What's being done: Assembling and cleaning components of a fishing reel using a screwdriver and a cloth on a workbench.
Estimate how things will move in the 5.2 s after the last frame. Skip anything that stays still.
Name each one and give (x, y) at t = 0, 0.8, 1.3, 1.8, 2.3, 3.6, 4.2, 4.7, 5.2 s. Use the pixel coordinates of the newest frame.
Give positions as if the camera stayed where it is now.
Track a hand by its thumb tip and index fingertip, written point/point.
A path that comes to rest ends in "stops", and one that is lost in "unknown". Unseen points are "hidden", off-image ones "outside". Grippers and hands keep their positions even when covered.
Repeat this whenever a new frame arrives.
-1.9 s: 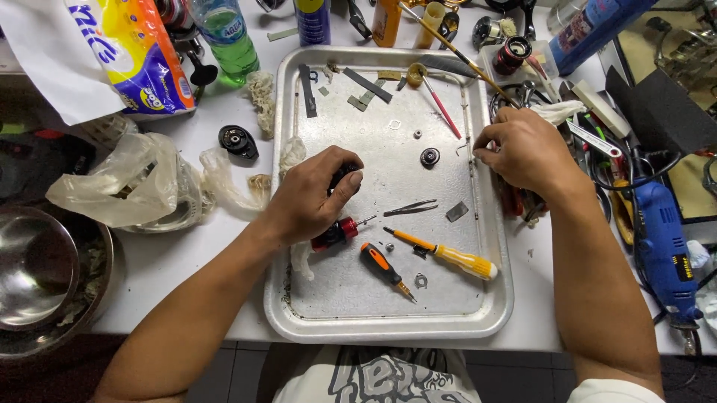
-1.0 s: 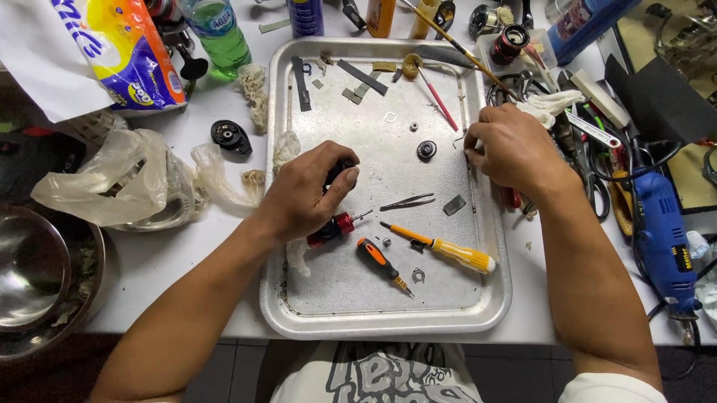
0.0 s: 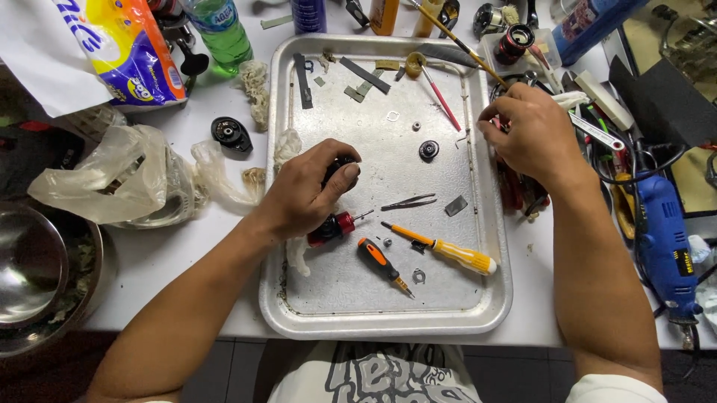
black reel rotor: (337, 169) (368, 202) (360, 200) (346, 171) (348, 178) (366, 201) (353, 197) (353, 208) (356, 210)
left hand: (352, 161)/(358, 156) (368, 197)/(377, 191) (379, 213)/(379, 192) (361, 178)/(366, 164) (362, 191)/(370, 164) (376, 220)/(388, 186) (376, 202)/(379, 177) (380, 210)/(379, 190) (383, 217)/(381, 197)
right hand: (484, 127)/(488, 117) (380, 209)/(375, 185) (381, 210)/(377, 196) (403, 180)/(403, 175) (428, 153)/(431, 150) (377, 214)/(369, 169) (401, 193)/(392, 180) (395, 192)/(380, 185) (391, 193)/(378, 198)

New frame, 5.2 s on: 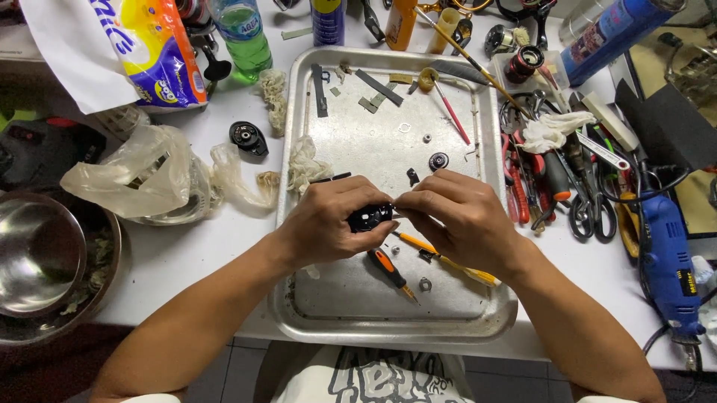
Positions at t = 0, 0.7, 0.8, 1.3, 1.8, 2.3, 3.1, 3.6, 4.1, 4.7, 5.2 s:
black reel rotor: (370, 216) (371, 209) (375, 206) (390, 203) (393, 204) (394, 201) (396, 205) (395, 206) (389, 201) (385, 185) (388, 197)
left hand: (396, 224)/(394, 204) (398, 237)/(384, 172) (402, 241)/(388, 164) (402, 224)/(391, 186) (401, 218)/(394, 187) (397, 214)/(396, 185) (401, 221)/(399, 187) (402, 220)/(398, 186) (401, 227)/(390, 181) (374, 193)/(388, 166) (384, 212)/(392, 187)
right hand: (405, 201)/(393, 205) (402, 206)/(392, 195) (407, 200)/(400, 186) (415, 196)/(408, 180) (415, 207)/(409, 191) (422, 200)/(411, 194) (430, 197)/(414, 198) (428, 195)/(418, 205) (421, 197)/(413, 179) (409, 210)/(413, 176) (410, 212)/(416, 179)

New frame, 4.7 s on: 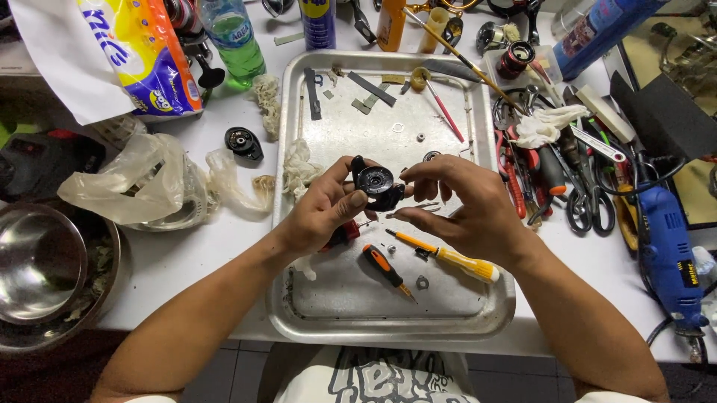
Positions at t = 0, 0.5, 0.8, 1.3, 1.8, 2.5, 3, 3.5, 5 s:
black reel rotor: (376, 185) (379, 196) (379, 188) (378, 190) (361, 172) (374, 197) (383, 210) (382, 203) (382, 215)
left hand: (364, 193)/(380, 166) (376, 212)/(384, 186) (376, 204)/(380, 184) (384, 217)/(373, 183) (368, 190)/(355, 169) (392, 229)/(372, 184) (397, 246)/(381, 192) (390, 221)/(385, 178) (394, 231)/(382, 199)
right hand: (400, 208)/(401, 174) (400, 210)/(405, 178) (403, 205)/(403, 184) (416, 193)/(409, 185) (489, 130)/(487, 150) (454, 171)/(459, 150) (400, 222)/(400, 200) (407, 211)/(400, 184) (388, 236)/(385, 191)

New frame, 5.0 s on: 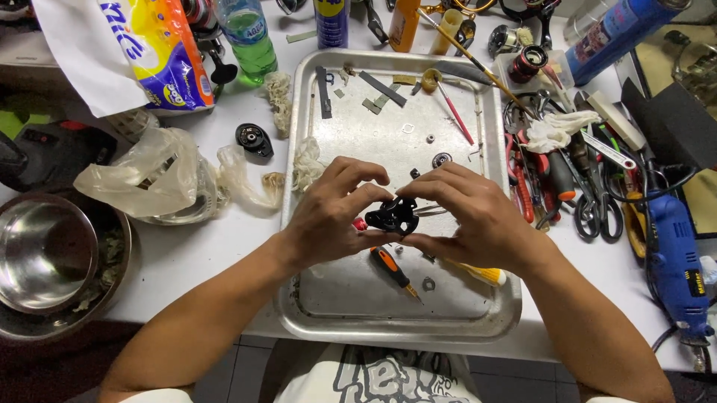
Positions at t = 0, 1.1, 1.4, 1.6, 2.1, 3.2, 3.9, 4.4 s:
black reel rotor: (393, 216) (390, 206) (390, 205) (390, 205) (393, 207) (392, 199) (311, 121) (273, 104)
left hand: (404, 232)/(393, 200) (401, 219)/(395, 199) (399, 217)/(391, 199) (398, 218)/(391, 200) (401, 221)/(398, 203) (395, 220)/(392, 182) (312, 132)/(301, 107) (278, 116)/(266, 88)
right hand: (399, 237)/(398, 192) (407, 221)/(404, 203) (408, 218)/(402, 205) (408, 216)/(405, 208) (417, 200)/(414, 194) (401, 223)/(411, 175) (394, 210)/(391, 189) (297, 178)/(314, 163)

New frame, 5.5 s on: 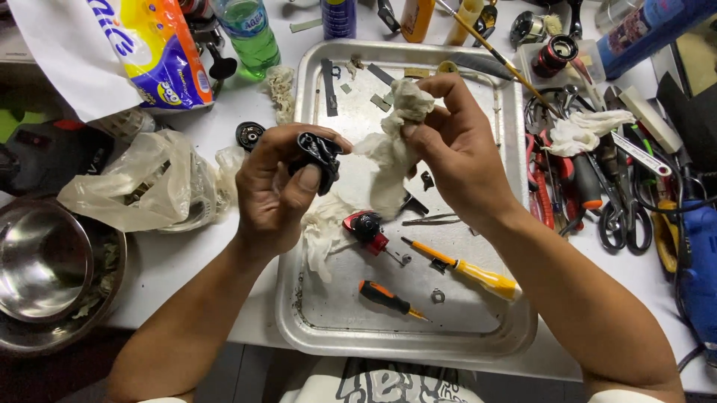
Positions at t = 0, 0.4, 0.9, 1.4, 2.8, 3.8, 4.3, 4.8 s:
black reel rotor: (316, 159) (382, 206) (387, 226) (390, 226) (383, 211) (386, 213) stops
stained white wiping cloth: (394, 134) (434, 204) (421, 234) (431, 232) (419, 241) (418, 250) (418, 248) (476, 200)
left hand: (313, 170)/(323, 140) (386, 219)/(402, 189) (403, 236)/(412, 219) (406, 235)/(419, 217) (397, 209)/(412, 193) (398, 208)/(414, 198) (400, 213)/(416, 204) (386, 197)/(417, 203)
right hand: (407, 128)/(415, 103) (447, 201)/(445, 174) (426, 232)/(420, 223) (437, 224)/(423, 218) (421, 222)/(414, 208) (421, 221)/(414, 211) (420, 210)/(414, 204) (492, 160)/(496, 147)

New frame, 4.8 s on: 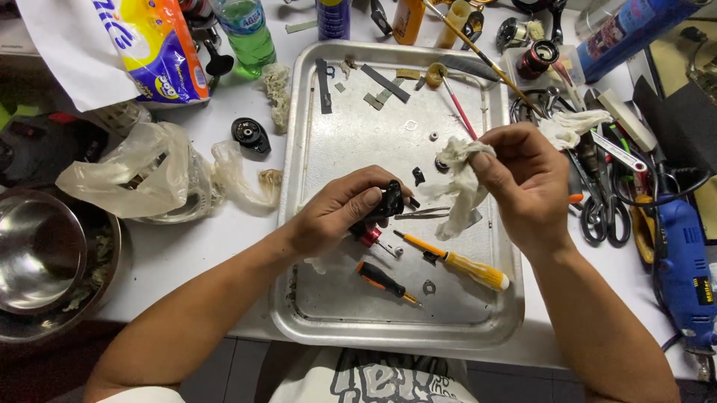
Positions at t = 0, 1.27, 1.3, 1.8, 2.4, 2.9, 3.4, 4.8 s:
black reel rotor: (381, 205) (385, 203) (385, 202) (391, 206) (383, 221) (381, 212) (378, 209) (376, 208)
stained white wiping cloth: (462, 181) (408, 215) (412, 210) (433, 200) (427, 231) (420, 226) (411, 222) (409, 223)
left hand: (378, 187)/(408, 194) (380, 192)/(404, 202) (377, 190)/(402, 199) (380, 194)/(403, 202) (401, 248)/(397, 213) (391, 234)/(393, 204) (390, 227)/(390, 200) (393, 227)/(393, 202)
right hand: (478, 153)/(481, 141) (415, 201)/(418, 189) (420, 197)/(422, 184) (446, 179)/(449, 166) (422, 199)/(416, 191) (419, 206)/(417, 188) (413, 214)/(403, 203) (415, 207)/(401, 208)

